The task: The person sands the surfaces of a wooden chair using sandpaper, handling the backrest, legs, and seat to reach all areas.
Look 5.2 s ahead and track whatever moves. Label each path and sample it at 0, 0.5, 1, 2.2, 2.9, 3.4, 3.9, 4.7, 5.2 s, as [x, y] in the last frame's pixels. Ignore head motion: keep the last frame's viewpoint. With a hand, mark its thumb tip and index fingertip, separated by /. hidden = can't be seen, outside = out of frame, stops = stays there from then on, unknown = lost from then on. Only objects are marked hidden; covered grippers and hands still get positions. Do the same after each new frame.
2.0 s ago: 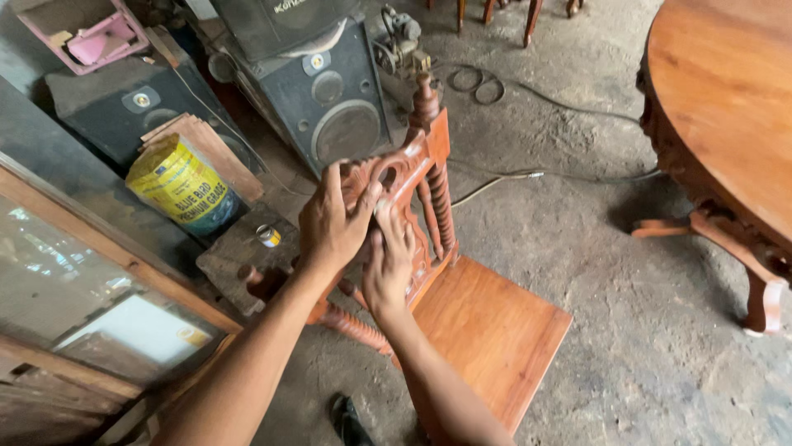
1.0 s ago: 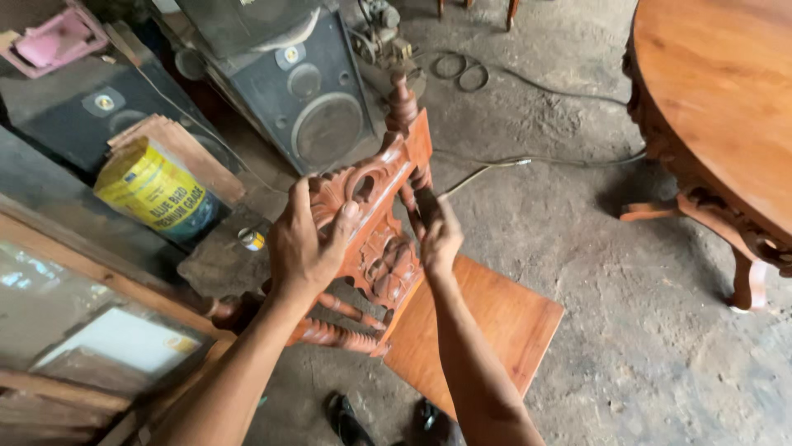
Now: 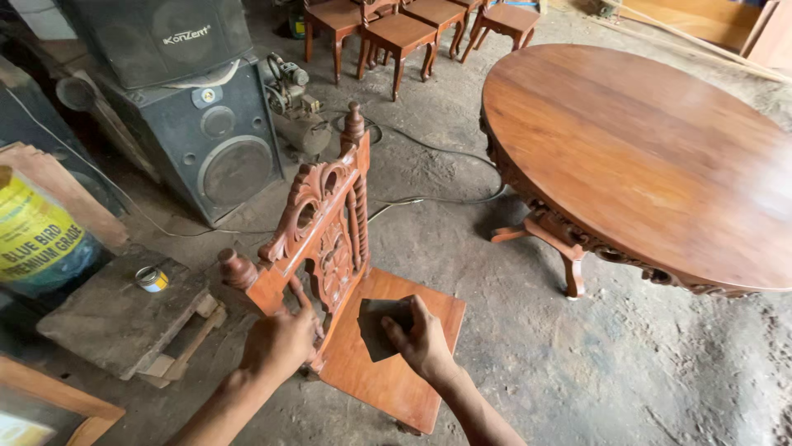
carved wooden chair: [344, 285] [364, 343] [364, 343] [335, 261] [280, 236] [260, 255] [236, 252] [228, 265] [233, 264]
dark gray sandpaper: [384, 327] [499, 445] [596, 416] [333, 206] [311, 211] [262, 204] [198, 181] [189, 187] [223, 189]
left hand: [323, 342]/[305, 327] outside/[486, 428] [573, 417]/[566, 394] [348, 219]/[330, 209] [305, 209]/[306, 213] [256, 202]/[259, 196] [221, 170]/[205, 179] [219, 187]/[209, 200] [227, 178]/[221, 189]
right hand: [388, 322]/[400, 313] outside/[514, 442] [644, 422]/[647, 412] [316, 119]/[312, 107] [234, 111]/[237, 112] [182, 124]/[182, 124] [182, 148]/[175, 146] [149, 150]/[157, 153] [150, 146]/[154, 148]

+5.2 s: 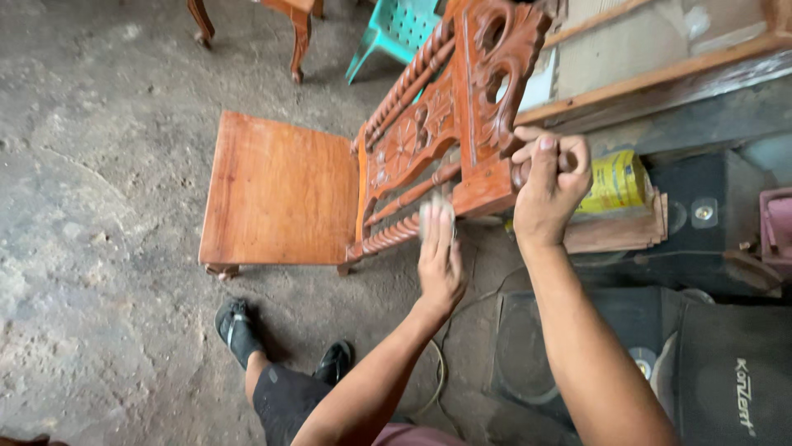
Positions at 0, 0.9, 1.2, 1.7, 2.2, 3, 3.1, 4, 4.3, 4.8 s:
carved wooden chair: [377, 171] [394, 195] [415, 168] [405, 150] [370, 172] [377, 154] [376, 155] [397, 159] [384, 146] [375, 150]
dark gray sandpaper: [436, 211] [596, 204] [614, 231] [595, 223] outside [454, 66] [462, 40] [398, 89] [454, 121] [460, 217]
left hand: [446, 235]/[439, 209] [588, 219]/[588, 208] [581, 248]/[601, 211] [564, 259]/[644, 233] outside/[416, 6] [456, 74]/[462, 54] [466, 52]/[464, 48] [413, 99]/[418, 87] [451, 154]/[466, 121] [456, 240]/[483, 223]
right hand: [549, 135]/[546, 150] [638, 241]/[567, 182] [624, 247]/[575, 188] [597, 233]/[562, 185] [542, 125]/[540, 124] [449, 183]/[485, 175] [451, 188]/[488, 178] [472, 192]/[506, 183] [486, 146]/[509, 170] [558, 154]/[546, 159]

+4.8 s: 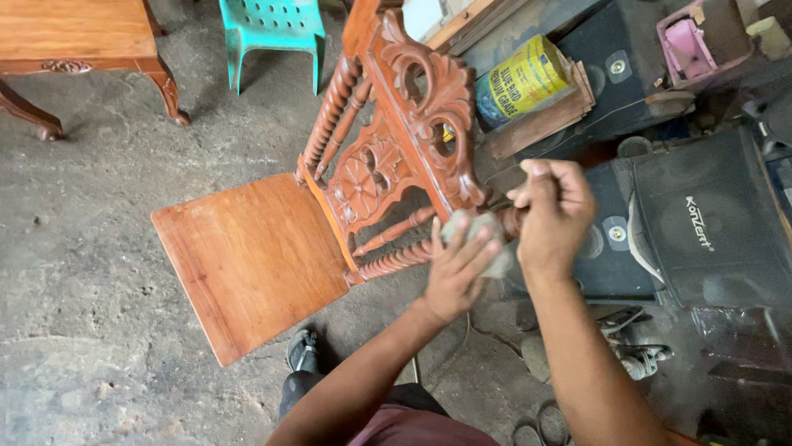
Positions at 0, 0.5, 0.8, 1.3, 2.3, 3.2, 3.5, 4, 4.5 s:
carved wooden chair: [353, 198] [317, 192] [313, 206] [334, 222] [418, 210] [418, 210] [418, 210] [418, 210] [436, 221]
dark gray sandpaper: [480, 242] [403, 220] [315, 244] [309, 202] [284, 387] [190, 213] [183, 135] [408, 97] [442, 123]
left hand: [487, 259]/[503, 240] [400, 241]/[410, 238] [312, 235]/[329, 251] [282, 182]/[283, 205] [268, 382]/[277, 381] [186, 186]/[203, 195] [191, 115]/[207, 124] [396, 18]/[396, 6] [513, 68]/[510, 58]
right hand: [538, 166]/[528, 170] [499, 165]/[494, 160] [488, 187]/[494, 179] [521, 209]/[527, 204] [284, 404]/[291, 405] [190, 195]/[207, 188] [185, 122]/[205, 126] [409, 95]/[410, 101] [430, 123]/[461, 109]

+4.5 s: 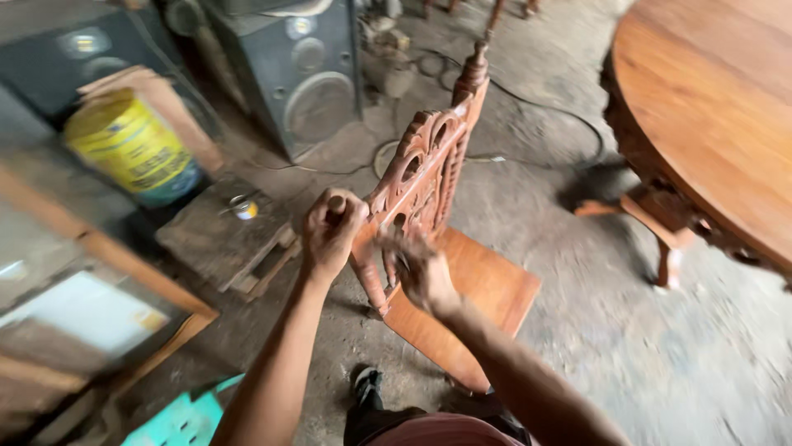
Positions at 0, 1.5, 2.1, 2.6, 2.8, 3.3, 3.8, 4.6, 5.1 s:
carved wooden chair: [427, 235] [538, 294] [565, 357] [647, 424] [660, 431] [743, 431] [695, 414] outside outside
dark gray sandpaper: [398, 248] hidden outside outside outside outside outside outside [665, 441]
right hand: [398, 258]/[384, 236] outside/[770, 305] outside outside outside outside outside outside outside

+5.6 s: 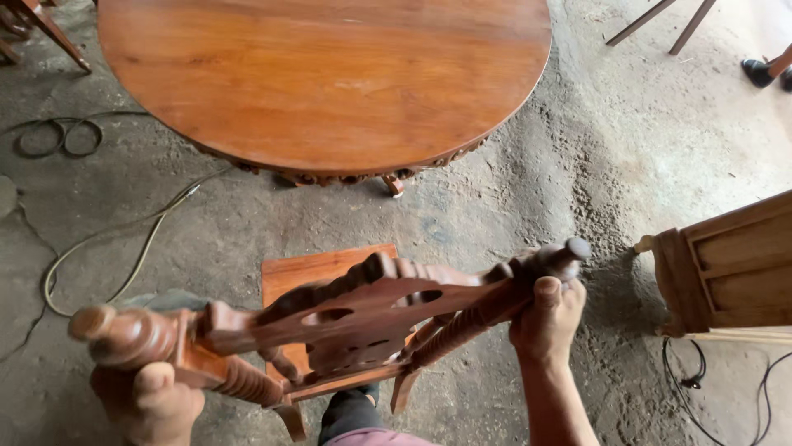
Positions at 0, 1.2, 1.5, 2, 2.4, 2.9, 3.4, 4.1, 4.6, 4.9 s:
carved wooden chair: [353, 341] [395, 214] [395, 233] [340, 168] stops
dark gray sandpaper: [167, 301] [301, 182] [299, 248] [295, 365] outside outside outside hidden outside outside
left hand: [155, 357]/[155, 333] [284, 217]/[295, 194] [262, 220]/[282, 206] [295, 363]/[288, 365] outside outside unknown
right hand: [565, 292]/[535, 261] [515, 120]/[498, 119] [520, 154]/[503, 148] [435, 293]/[440, 264] outside outside outside unknown

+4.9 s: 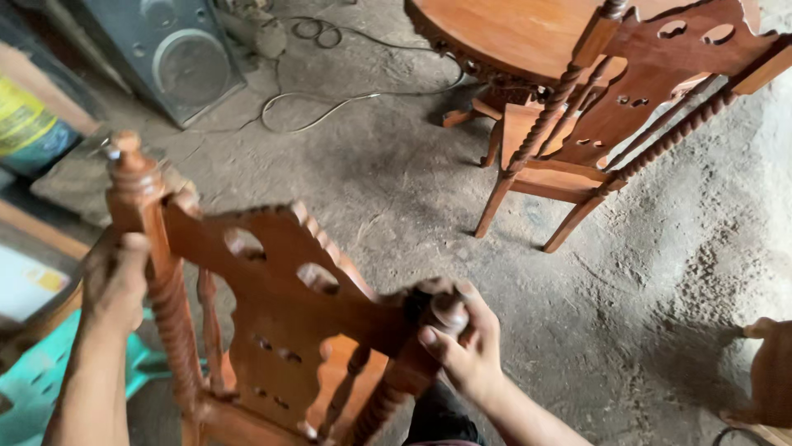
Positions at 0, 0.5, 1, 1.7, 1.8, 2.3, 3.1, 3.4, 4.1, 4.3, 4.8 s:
carved wooden chair: [282, 359] [396, 274] [433, 145] [400, 116] [400, 117] [399, 107] [429, 85] stops
dark gray sandpaper: [418, 304] [566, 255] [552, 111] [464, 75] [464, 78] [474, 70] [507, 87] [423, 111] outside outside outside
left hand: [139, 233]/[148, 216] [243, 185]/[260, 194] [303, 89]/[317, 121] [307, 57]/[309, 62] [295, 49]/[316, 58] [314, 36]/[324, 36] [352, 63]/[355, 71] [370, 83]/[370, 89] outside/[258, 3] outside [242, 6]/[245, 8]
right hand: [421, 342]/[426, 297] [579, 256]/[570, 237] [553, 119]/[553, 108] [455, 84]/[473, 67] [457, 82]/[475, 68] [470, 64]/[503, 58] [491, 82]/[501, 89] [422, 110]/[417, 111] outside outside outside

